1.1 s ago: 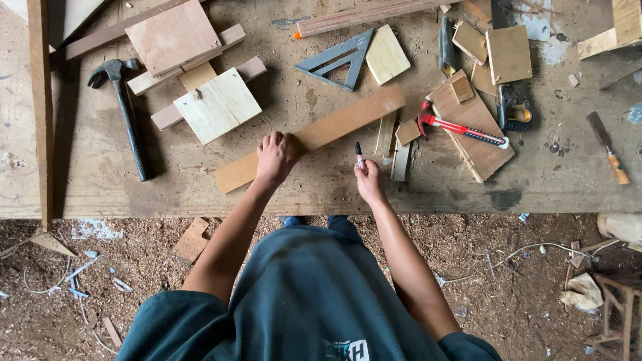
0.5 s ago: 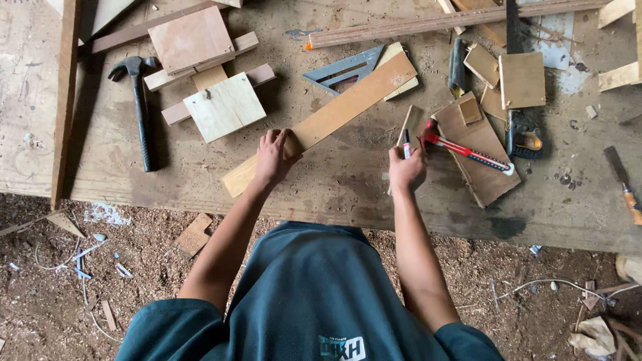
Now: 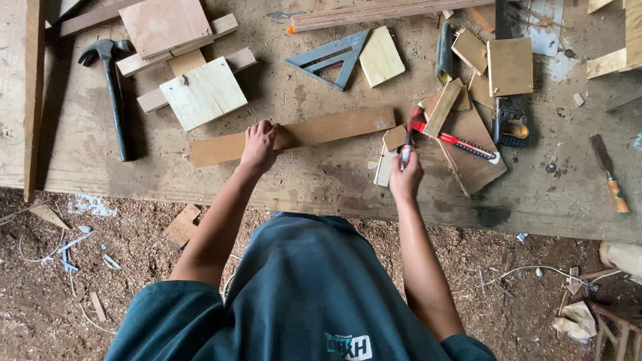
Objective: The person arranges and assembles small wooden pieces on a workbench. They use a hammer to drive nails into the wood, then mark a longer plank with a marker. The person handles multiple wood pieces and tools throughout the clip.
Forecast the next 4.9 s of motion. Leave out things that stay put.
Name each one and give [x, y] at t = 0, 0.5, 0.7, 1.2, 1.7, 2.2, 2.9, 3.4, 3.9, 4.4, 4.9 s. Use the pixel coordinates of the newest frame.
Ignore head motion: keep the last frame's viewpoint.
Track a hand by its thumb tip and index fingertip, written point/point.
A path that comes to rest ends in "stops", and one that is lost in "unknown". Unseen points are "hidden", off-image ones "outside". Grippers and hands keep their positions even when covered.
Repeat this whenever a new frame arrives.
long brown wooden plank: [294, 135] [293, 141] [291, 136] [296, 135] [284, 131] [284, 131] [284, 131] [284, 131] [283, 138] stops
white marker with black cap: [406, 150] [348, 162] [348, 161] [353, 149] [351, 142] [347, 135] [325, 147] [300, 149] [294, 149] stops
left hand: [283, 152]/[278, 122] [280, 157]/[276, 129] [281, 153]/[274, 124] [292, 150]/[282, 121] [341, 165]/[340, 167] [326, 150]/[328, 171] [288, 170]/[277, 154] [290, 170]/[285, 138] [286, 172]/[286, 140] [281, 168]/[282, 145] [281, 168]/[283, 142]
right hand: [398, 156]/[401, 155] [346, 159]/[352, 145] [349, 156]/[345, 151] [346, 151]/[344, 154] [339, 151]/[339, 154] [330, 140]/[332, 153] [315, 151]/[316, 130] [307, 159]/[294, 134] [300, 168]/[287, 135] [292, 142]/[292, 122] [288, 140]/[293, 139]

